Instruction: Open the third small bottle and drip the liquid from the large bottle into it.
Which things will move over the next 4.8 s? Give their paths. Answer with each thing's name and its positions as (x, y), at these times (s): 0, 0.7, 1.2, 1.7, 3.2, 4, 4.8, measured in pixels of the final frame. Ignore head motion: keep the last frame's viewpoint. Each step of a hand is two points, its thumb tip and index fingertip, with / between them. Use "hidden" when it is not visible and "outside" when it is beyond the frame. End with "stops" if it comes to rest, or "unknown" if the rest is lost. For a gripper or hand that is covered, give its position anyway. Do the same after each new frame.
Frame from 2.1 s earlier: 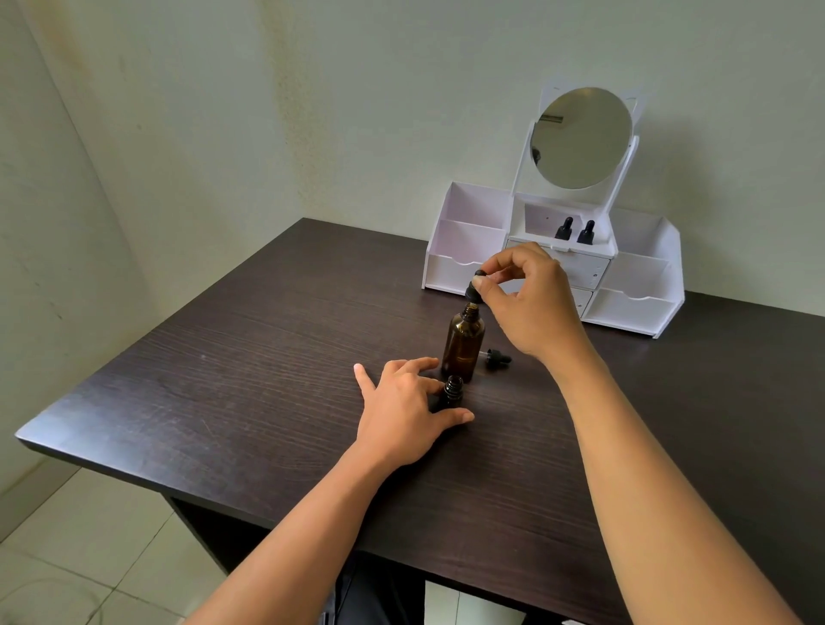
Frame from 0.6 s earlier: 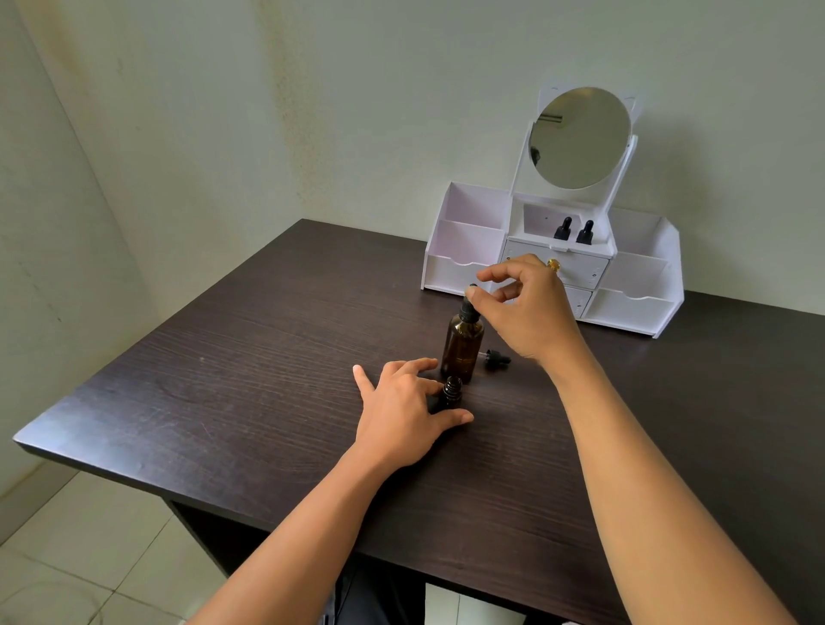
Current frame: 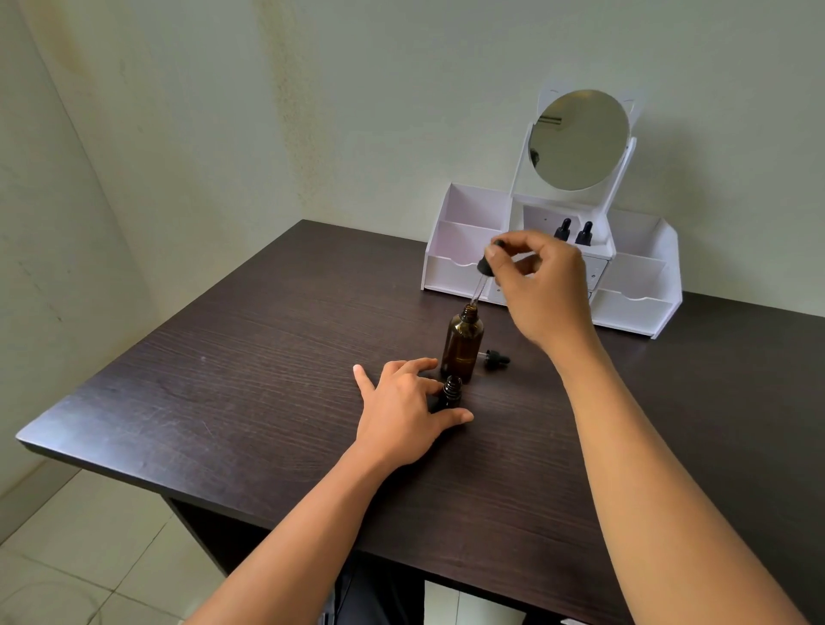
large black dropper cap with glass pipette: (489, 264) (526, 284) (500, 320) (496, 324) (515, 277) (475, 290) (471, 306)
right hand: (490, 245)/(489, 242) (539, 266)/(553, 264) (505, 301)/(520, 299) (501, 306)/(511, 303) (511, 270)/(537, 259) (476, 276)/(480, 272) (468, 289)/(475, 288)

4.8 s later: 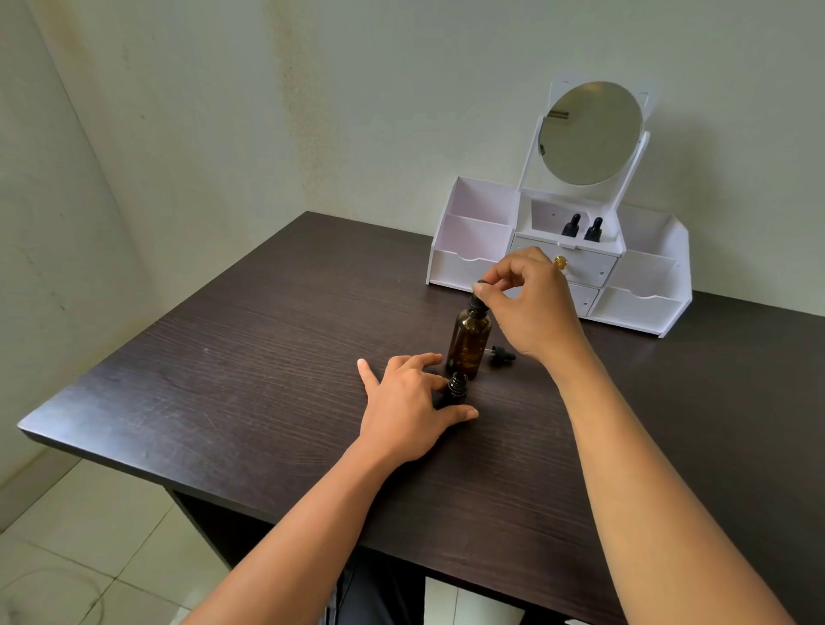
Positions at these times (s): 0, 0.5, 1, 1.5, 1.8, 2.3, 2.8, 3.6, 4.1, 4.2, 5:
large black dropper cap with glass pipette: (478, 302) (477, 304) (478, 304) (478, 302) (506, 249) (514, 274) (490, 309) (481, 319) (480, 320) (481, 315) (503, 256)
right hand: (476, 285)/(483, 284) (473, 286)/(479, 279) (473, 283)/(480, 276) (477, 275)/(482, 272) (506, 228)/(507, 225) (520, 255)/(531, 245) (492, 291)/(501, 283) (470, 315)/(486, 306) (470, 315)/(486, 309) (470, 315)/(485, 303) (502, 245)/(513, 233)

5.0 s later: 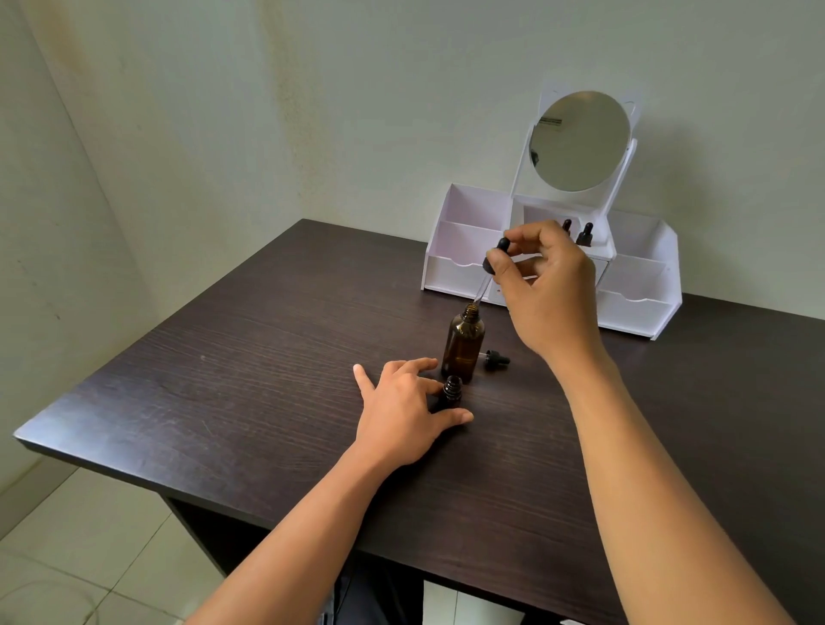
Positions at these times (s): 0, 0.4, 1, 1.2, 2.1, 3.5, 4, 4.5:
large black dropper cap with glass pipette: (494, 262) (472, 308) stops
small black dropper cap with pipette: (496, 361) (496, 361) (511, 361) (528, 338) (455, 377) (449, 377) (452, 372) (457, 376)
right hand: (493, 251)/(503, 239) (478, 279)/(486, 271) (502, 360)/(500, 347) (512, 337)/(506, 319) (454, 384)/(441, 361) (436, 371)/(452, 322) (439, 377)/(447, 338) (449, 378)/(439, 335)

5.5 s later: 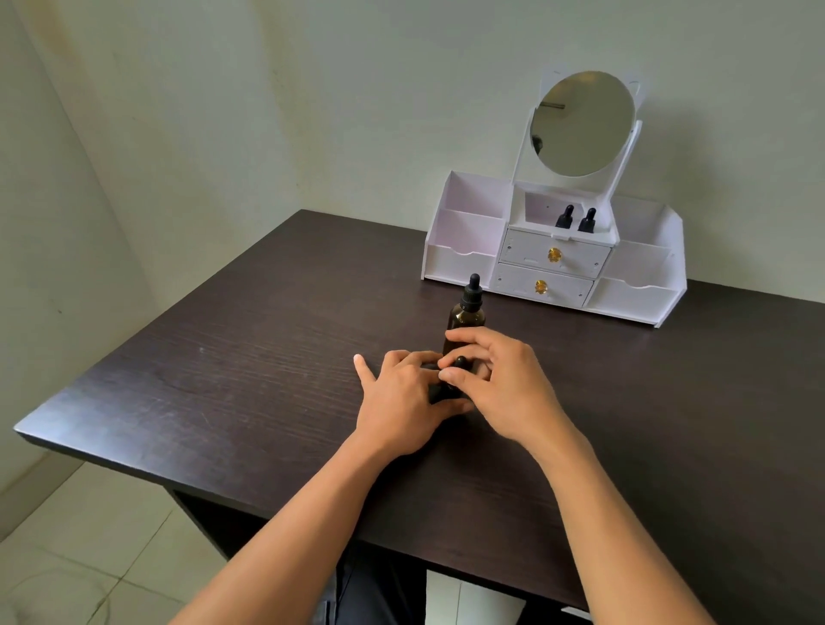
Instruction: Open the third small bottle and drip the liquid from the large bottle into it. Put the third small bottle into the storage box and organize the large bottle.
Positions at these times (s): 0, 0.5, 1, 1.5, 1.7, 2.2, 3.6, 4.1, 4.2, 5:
small amber glass bottle: (447, 392) (447, 391) (481, 394) (587, 239) (581, 196) (538, 207) (537, 219) stops
small black dropper cap with pipette: (459, 367) (456, 365) (491, 363) (604, 209) (598, 172) (549, 188) (540, 208) stops
left hand: (469, 394)/(456, 373) (472, 394)/(457, 378) (475, 402)/(444, 360) (492, 350)/(457, 328) (487, 348)/(455, 334) (486, 349)/(456, 328) stops
right hand: (445, 368)/(444, 328) (449, 377)/(447, 343) (473, 368)/(477, 341) (594, 210)/(591, 196) (600, 167)/(596, 157) (545, 198)/(538, 192) (564, 208)/(560, 203) (522, 198)/(516, 196) (498, 234)/(493, 224) (468, 296)/(478, 245)

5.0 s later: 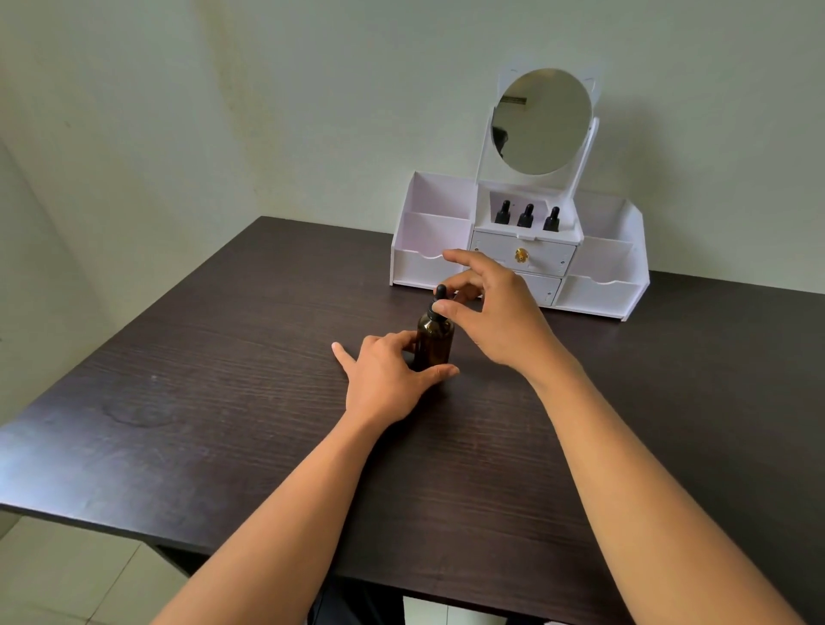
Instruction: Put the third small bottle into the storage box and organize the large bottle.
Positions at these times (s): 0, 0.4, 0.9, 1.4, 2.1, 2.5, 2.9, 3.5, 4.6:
large amber glass bottle: (433, 340) (433, 343) (433, 342) (435, 342) (433, 341) (433, 340) (430, 346) (427, 347) (521, 300)
large black dropper cap with glass pipette: (441, 302) (440, 302) (438, 303) (439, 304) (439, 305) (439, 303) (437, 307) (437, 307) (534, 264)
left hand: (457, 357)/(423, 333) (456, 359)/(423, 338) (456, 358)/(422, 334) (456, 359)/(424, 335) (456, 357)/(423, 332) (455, 357)/(426, 339) (451, 356)/(425, 348) (445, 357)/(422, 354) (460, 373)/(425, 344)
right hand: (435, 305)/(442, 252) (418, 302)/(452, 240) (433, 309)/(443, 243) (441, 310)/(446, 232) (426, 299)/(451, 229) (438, 310)/(429, 263) (423, 309)/(436, 287) (419, 302)/(447, 271) (511, 284)/(529, 265)

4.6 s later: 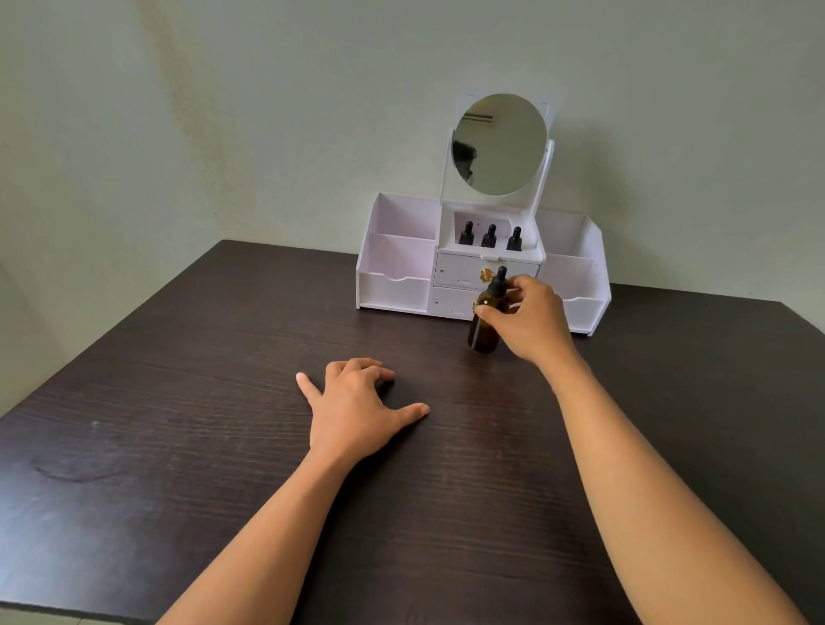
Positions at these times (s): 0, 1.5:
large amber glass bottle: (486, 322) (434, 305)
large black dropper cap with glass pipette: (498, 285) (438, 268)
right hand: (476, 305)/(493, 286) (421, 293)/(447, 265)

